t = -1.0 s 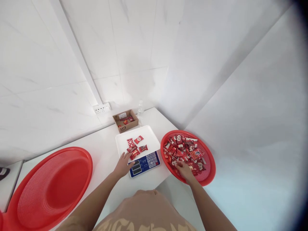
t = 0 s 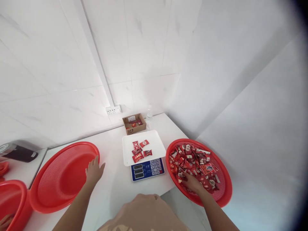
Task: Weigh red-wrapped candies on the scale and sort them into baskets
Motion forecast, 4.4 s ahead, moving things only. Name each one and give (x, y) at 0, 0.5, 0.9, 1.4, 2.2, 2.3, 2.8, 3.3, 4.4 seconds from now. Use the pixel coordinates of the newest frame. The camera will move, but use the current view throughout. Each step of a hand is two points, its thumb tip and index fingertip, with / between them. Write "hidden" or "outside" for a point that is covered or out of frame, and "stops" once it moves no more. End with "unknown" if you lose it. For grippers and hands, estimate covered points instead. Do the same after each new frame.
red plastic basket: (65, 176) (84, 177) stops
bunch of red-wrapped candies: (141, 150) (141, 150) (141, 150) (141, 150) (140, 147) (140, 146) (140, 148) (144, 155) (142, 158)
left hand: (103, 162)/(97, 157) (118, 167)/(113, 159) (127, 162)/(125, 155) (141, 153)/(142, 148) (138, 154)/(140, 151) (138, 151)/(140, 148) (134, 145)/(134, 145) (142, 154)/(142, 152) (138, 148)/(145, 150)
right hand: (184, 181)/(181, 174) (178, 180)/(177, 175) (178, 180)/(178, 183) (168, 154)/(165, 151) (147, 148)/(145, 146) (148, 147)/(146, 145) (148, 147)/(148, 147) (148, 147)/(148, 148) (144, 151)/(143, 153)

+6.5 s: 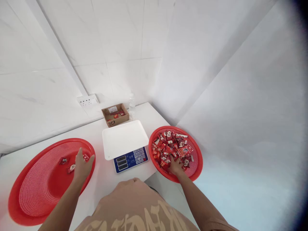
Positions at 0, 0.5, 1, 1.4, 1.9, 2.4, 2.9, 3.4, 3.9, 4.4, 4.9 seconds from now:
red candy packet with yellow lettering: hidden hidden (133, 142) (108, 144) (112, 143) (112, 147) (117, 144) (115, 145) (108, 150) stops
red candy packet with blue logo: hidden hidden hidden hidden hidden hidden (113, 151) (118, 150) (128, 140) stops
left hand: (92, 154)/(81, 148) (102, 154)/(94, 145) (128, 149)/(129, 144) (121, 141)/(121, 139) (118, 142)/(116, 139) (116, 148)/(113, 143) (112, 150)/(108, 148) (120, 149)/(115, 147) (116, 144)/(112, 142) (123, 152)/(123, 143) (131, 153)/(131, 143)
right hand: (168, 169)/(171, 155) (173, 157)/(174, 156) (148, 141)/(148, 138) (123, 144)/(122, 136) (129, 140)/(129, 136) (131, 138)/(131, 135) (128, 145)/(127, 142) (124, 147)/(124, 148) (133, 139)/(132, 139) (146, 149)/(143, 147) (153, 153)/(149, 150)

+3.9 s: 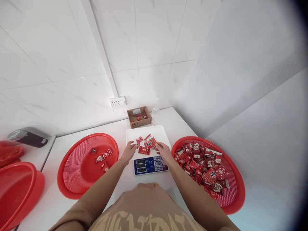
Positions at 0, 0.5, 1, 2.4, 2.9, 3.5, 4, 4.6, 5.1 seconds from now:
red plastic basket: (19, 194) (19, 194) (19, 194) (19, 194) (19, 194) (19, 194) (19, 194) (37, 190) (84, 174)
red candy packet with blue logo: (150, 144) (151, 146) (151, 146) (151, 146) (151, 146) (149, 150) stops
red candy with white heart: hidden hidden hidden hidden (174, 154) (147, 139) stops
left hand: (138, 145)/(134, 142) (144, 155)/(144, 145) (152, 158)/(152, 147) (132, 166)/(134, 165) (131, 168)/(134, 167) (130, 169)/(133, 168) (121, 164)/(124, 160) (88, 167)/(78, 163) (119, 168)/(117, 157)
right hand: (156, 144)/(154, 143) (168, 157)/(165, 154) (176, 163)/(172, 159) (190, 176)/(187, 173) (178, 153)/(177, 152) (156, 149)/(152, 145) (154, 152)/(147, 148) (163, 153)/(159, 148) (153, 154)/(149, 147)

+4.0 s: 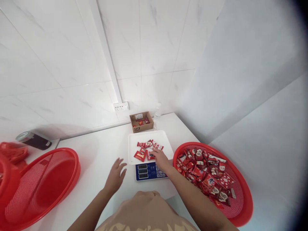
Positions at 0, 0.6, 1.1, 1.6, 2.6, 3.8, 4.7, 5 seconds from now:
red plastic basket: (42, 187) (44, 189) (90, 174) (95, 174) (100, 172) (100, 168) stops
red candy packet with yellow lettering: (140, 156) (140, 156) (140, 156) (141, 154) (142, 152) hidden (105, 160) (105, 160)
red candy packet with blue logo: (151, 155) (154, 156) (152, 157) (135, 155) (107, 172) stops
left hand: (123, 169)/(126, 165) (89, 171)/(80, 166) (121, 173)/(119, 162) (122, 184)/(123, 169) (124, 185)/(125, 170) (123, 183)/(124, 168) stops
right hand: (156, 158)/(149, 153) (165, 158)/(161, 153) (155, 159)/(151, 152) (138, 158)/(137, 148) (145, 155)/(144, 153) (129, 154)/(128, 148) (140, 147)/(138, 148) (135, 151)/(133, 149)

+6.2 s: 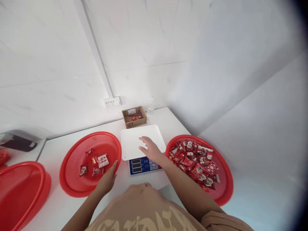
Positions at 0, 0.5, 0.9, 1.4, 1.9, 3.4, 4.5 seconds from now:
red plastic basket: (90, 164) (90, 157) stops
handful of red and orange candies: hidden hidden hidden hidden (181, 163) (140, 146) (142, 145)
left hand: (115, 174)/(116, 161) (114, 165)/(115, 155) (114, 164)/(115, 155) (114, 165)/(114, 155) (114, 166)/(115, 156) (133, 159)/(134, 151) (141, 156)/(139, 145)
right hand: (140, 147)/(138, 138) (180, 176)/(180, 163) (176, 171)/(178, 162) (179, 172)/(174, 163) (184, 166)/(182, 160) (153, 146)/(151, 144) (148, 148)/(146, 143)

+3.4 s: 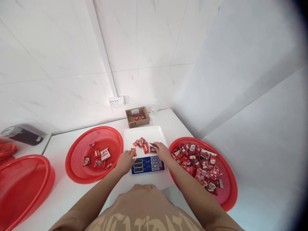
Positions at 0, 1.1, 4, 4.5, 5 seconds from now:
red plastic basket: (24, 191) (24, 191) hidden (72, 147) (94, 153)
left hand: (135, 158)/(136, 150) (142, 156)/(141, 144) unknown

